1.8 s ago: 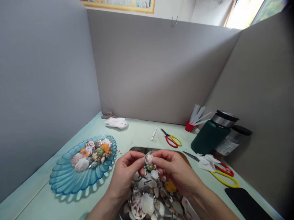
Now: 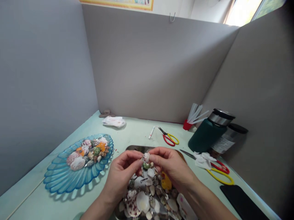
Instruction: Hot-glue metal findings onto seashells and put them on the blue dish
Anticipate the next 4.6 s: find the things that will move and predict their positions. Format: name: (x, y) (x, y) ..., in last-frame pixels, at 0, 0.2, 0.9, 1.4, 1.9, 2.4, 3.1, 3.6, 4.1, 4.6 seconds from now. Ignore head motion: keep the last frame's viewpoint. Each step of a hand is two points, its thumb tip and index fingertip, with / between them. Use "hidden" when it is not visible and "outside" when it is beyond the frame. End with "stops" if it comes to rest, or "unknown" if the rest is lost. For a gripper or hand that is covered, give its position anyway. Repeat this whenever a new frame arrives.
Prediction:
left hand: (144, 160)/(142, 159) (144, 160)/(141, 155) (144, 159)/(144, 155) (144, 159)/(142, 151) (146, 160)/(144, 155) (145, 161)/(143, 158) (145, 159)/(142, 157) (147, 160)/(144, 159) (146, 159)/(145, 153) (143, 157)/(144, 152)
right hand: (148, 156)/(146, 157) (147, 157)/(146, 157) (148, 157)/(146, 157) (148, 160)/(144, 152) (148, 160)/(148, 148) (148, 162)/(147, 151) (149, 160)/(146, 153) (149, 159)/(149, 163) (148, 162)/(144, 164) (153, 157)/(146, 159)

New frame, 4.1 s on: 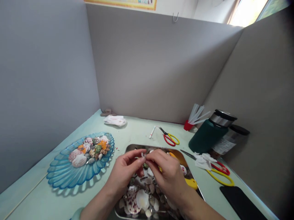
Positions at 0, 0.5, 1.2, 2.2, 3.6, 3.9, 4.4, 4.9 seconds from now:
left hand: (146, 158)/(146, 151) (144, 155)/(144, 151) (146, 159)/(149, 153) (142, 154)/(145, 152) (144, 157)/(148, 152) (143, 155)/(147, 151) (147, 160)/(149, 156) (147, 161)/(149, 157)
right hand: (149, 160)/(144, 162) (153, 156)/(147, 157) (152, 158)/(148, 160) (154, 158)/(151, 159) (149, 157)/(149, 161) (148, 158)/(149, 160) (151, 160)/(147, 161) (152, 158)/(150, 162)

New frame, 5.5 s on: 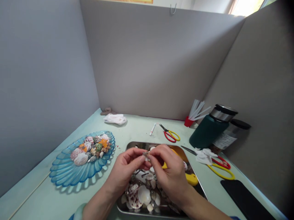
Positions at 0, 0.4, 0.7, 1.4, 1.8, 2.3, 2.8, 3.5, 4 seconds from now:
left hand: (145, 156)/(147, 154) (146, 158)/(147, 154) (145, 158)/(147, 153) (143, 154)/(143, 150) (145, 156)/(144, 153) (143, 154)/(143, 151) (144, 156)/(142, 154) (146, 156)/(145, 146) (145, 156)/(145, 146)
right hand: (152, 156)/(150, 160) (153, 156)/(150, 159) (153, 155)/(150, 159) (149, 157)/(148, 160) (150, 156)/(148, 156) (147, 161)/(147, 162) (145, 161)/(143, 154) (149, 157)/(145, 150) (149, 157)/(145, 150)

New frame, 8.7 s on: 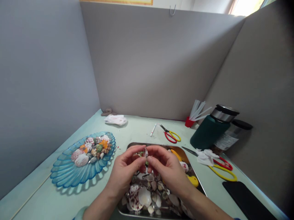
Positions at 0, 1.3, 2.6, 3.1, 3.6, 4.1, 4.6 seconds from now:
small white speckled seashell: (146, 153) (146, 156) (145, 154) (144, 154) (143, 154) (142, 154) (141, 155)
left hand: (146, 158)/(145, 148) (148, 159)/(146, 150) (144, 158)/(144, 149) (145, 157)/(142, 151) stops
right hand: (147, 157)/(144, 151) (148, 157)/(146, 153) (146, 159)/(147, 153) (148, 159)/(145, 153) (146, 157)/(145, 153) (149, 157)/(149, 157) (149, 156)/(148, 160)

